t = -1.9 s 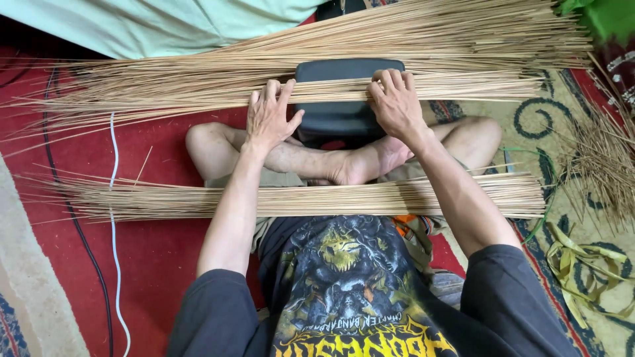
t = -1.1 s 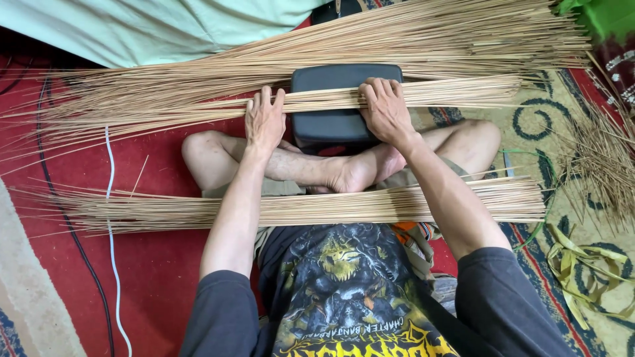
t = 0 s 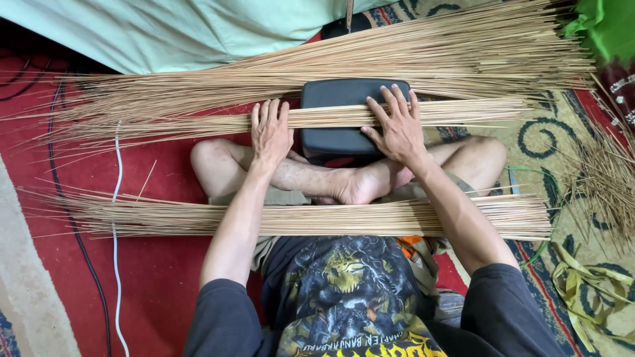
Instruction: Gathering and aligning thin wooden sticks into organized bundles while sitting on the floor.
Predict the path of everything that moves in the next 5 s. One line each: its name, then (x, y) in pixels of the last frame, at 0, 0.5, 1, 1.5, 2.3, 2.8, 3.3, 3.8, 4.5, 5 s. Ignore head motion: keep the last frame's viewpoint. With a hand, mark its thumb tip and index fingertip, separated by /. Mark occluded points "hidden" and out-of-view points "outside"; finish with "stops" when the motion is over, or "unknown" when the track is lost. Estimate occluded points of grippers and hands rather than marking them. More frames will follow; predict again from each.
left hand: (289, 127)/(286, 105) (295, 113)/(288, 112) (289, 125)/(293, 94) (288, 134)/(294, 98) (255, 135)/(235, 98) (293, 130)/(314, 98) (338, 121)/(337, 98) (341, 119)/(337, 100) (343, 138)/(337, 111) (364, 140)/(363, 109)
right hand: (361, 127)/(369, 100) (359, 126)/(372, 108) (356, 126)/(374, 92) (354, 130)/(366, 95) (360, 124)/(366, 95) (359, 125)/(366, 94) (360, 124)/(366, 97) (359, 122)/(363, 98) (362, 135)/(373, 106) (422, 122)/(429, 117)

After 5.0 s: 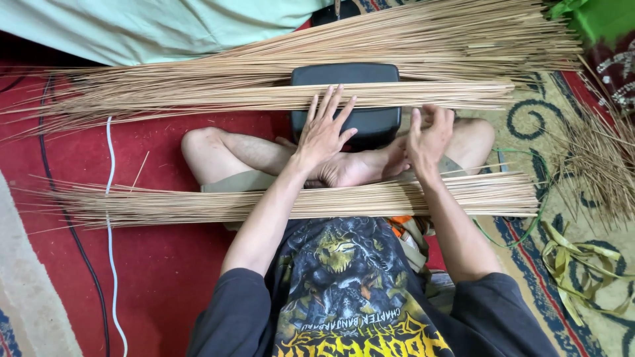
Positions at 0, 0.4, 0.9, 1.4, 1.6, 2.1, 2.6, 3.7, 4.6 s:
left hand: (357, 129)/(355, 98) (389, 131)/(392, 99) (388, 134)/(393, 102) (389, 133)/(394, 104) (389, 133)/(396, 105) (388, 132)/(394, 105) (388, 133)/(395, 102) (389, 147)/(397, 100) (419, 144)/(425, 98)
right hand: (414, 110)/(422, 105) (452, 112)/(467, 109) (457, 112)/(478, 100) (485, 95)/(530, 101) (488, 96)/(520, 96) (488, 93)/(526, 91) (510, 87)/(507, 82) (506, 88)/(502, 82) (538, 90)/(515, 77)

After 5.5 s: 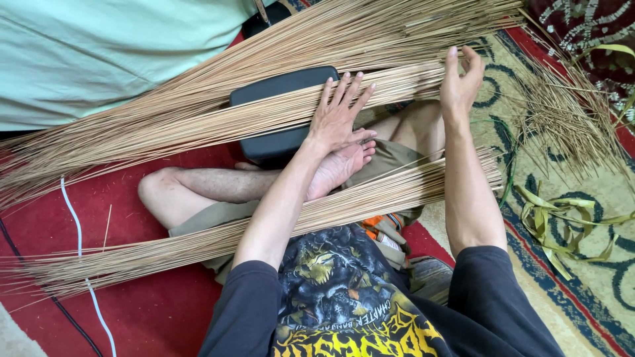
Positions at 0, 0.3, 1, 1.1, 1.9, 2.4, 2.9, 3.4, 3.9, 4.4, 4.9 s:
bundle of thin wooden sticks: (235, 120) (230, 120) (227, 121) (227, 121) (210, 126) stops
bundle of thin wooden sticks: (268, 225) (268, 225) (268, 225) (268, 225) (268, 225) (264, 215) (266, 215) (270, 213) (267, 212) (260, 215) (261, 212)
left hand: (377, 131)/(372, 85) (334, 124)/(317, 74) (251, 129)/(233, 107) (251, 130)/(233, 106) (275, 177)/(265, 156) (276, 201)/(276, 197) (275, 201)/(273, 197) (272, 200)/(273, 198) (270, 197)/(269, 195) stops
right hand: (452, 49)/(464, 48) (334, 94)/(356, 55) (296, 120)/(298, 88) (295, 122)/(297, 88) (296, 159)/(293, 145) (306, 191)/(306, 185) (308, 190)/(309, 185) (312, 187)/(312, 183) (308, 182)/(311, 179) (297, 180)/(301, 178) (308, 187)/(303, 177)

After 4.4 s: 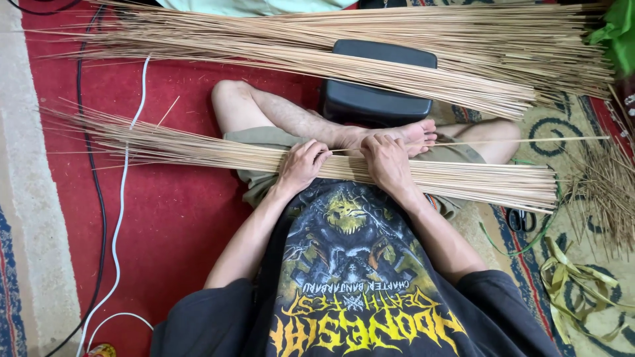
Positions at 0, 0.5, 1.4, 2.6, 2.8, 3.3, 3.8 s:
few thin wooden sticks: (382, 148) (371, 151) (376, 149) (360, 149) (360, 148) (361, 148) (375, 142)

